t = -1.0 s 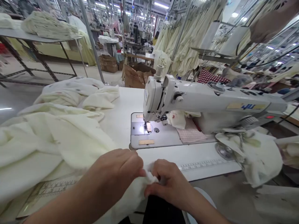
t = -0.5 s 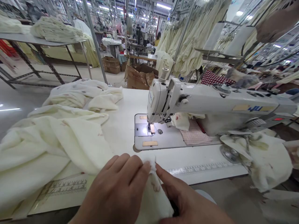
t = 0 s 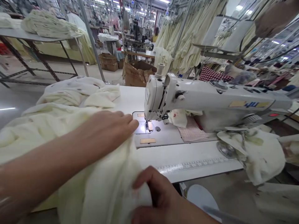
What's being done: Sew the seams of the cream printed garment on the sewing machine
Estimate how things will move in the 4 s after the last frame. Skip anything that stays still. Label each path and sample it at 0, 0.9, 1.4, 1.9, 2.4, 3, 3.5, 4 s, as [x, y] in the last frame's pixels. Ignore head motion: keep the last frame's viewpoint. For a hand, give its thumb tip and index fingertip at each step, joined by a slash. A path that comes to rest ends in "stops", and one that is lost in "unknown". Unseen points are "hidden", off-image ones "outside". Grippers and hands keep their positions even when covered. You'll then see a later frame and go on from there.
cream printed garment: [82, 162] [83, 151] [93, 143] [93, 141] [94, 141] [90, 135] [91, 136] [83, 148]
left hand: [121, 133]/[123, 141] [144, 156]/[146, 148] [143, 142]/[145, 141] [146, 137]/[146, 138] [145, 144]/[148, 137] [142, 128]/[143, 128] [143, 128]/[143, 127] [148, 144]/[147, 133]
right hand: outside/[131, 189] [152, 136]/[145, 133] [148, 132]/[147, 131] [154, 147]/[153, 149] [156, 129]/[157, 132] [150, 147]/[148, 148] [158, 129]/[155, 131] [151, 129]/[151, 129]

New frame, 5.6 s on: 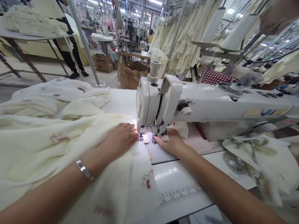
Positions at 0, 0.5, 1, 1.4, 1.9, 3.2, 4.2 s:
cream printed garment: [70, 152] [60, 155] [55, 138] [52, 150] [56, 153] [71, 148] [69, 153]
left hand: [138, 137]/[135, 141] [132, 139]/[134, 137] [133, 122]/[135, 123] [127, 149]/[127, 155] [124, 158]/[132, 155] [138, 150]/[140, 154] [121, 157]/[122, 153]
right hand: [156, 135]/[157, 138] [146, 179]/[143, 168] [149, 151]/[143, 149] [141, 153]/[137, 151] [139, 157]/[142, 161] [156, 134]/[149, 139] [147, 151]/[145, 148]

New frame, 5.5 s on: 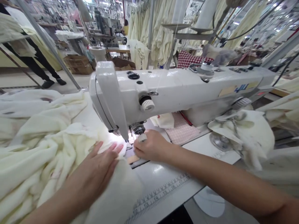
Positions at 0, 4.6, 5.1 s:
cream printed garment: [61, 165] outside outside
left hand: [117, 161]/[122, 152] outside unknown
right hand: [135, 146]/[138, 148] [199, 216]/[179, 194] [225, 184]/[206, 171]

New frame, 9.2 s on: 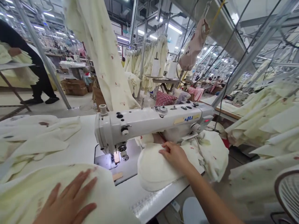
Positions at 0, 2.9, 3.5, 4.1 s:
cream printed garment: hidden [29, 221] [52, 209] [65, 203]
right hand: [162, 150]/[163, 148] [133, 223]/[132, 221] [139, 205]/[134, 209] [141, 200]/[139, 208]

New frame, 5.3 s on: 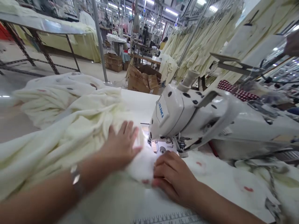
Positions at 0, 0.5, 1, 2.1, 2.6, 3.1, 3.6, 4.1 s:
cream printed garment: [79, 156] outside outside hidden hidden [59, 194] [79, 184] [91, 172]
left hand: [138, 149]/[137, 134] [128, 164]/[125, 170] [98, 195]/[111, 185] [95, 176]/[92, 180] [47, 149]/[65, 145] [142, 152]/[142, 156] [156, 183]/[153, 157] [153, 167]/[154, 158]
right hand: [156, 181]/[157, 179] [174, 198]/[166, 190] outside outside unknown

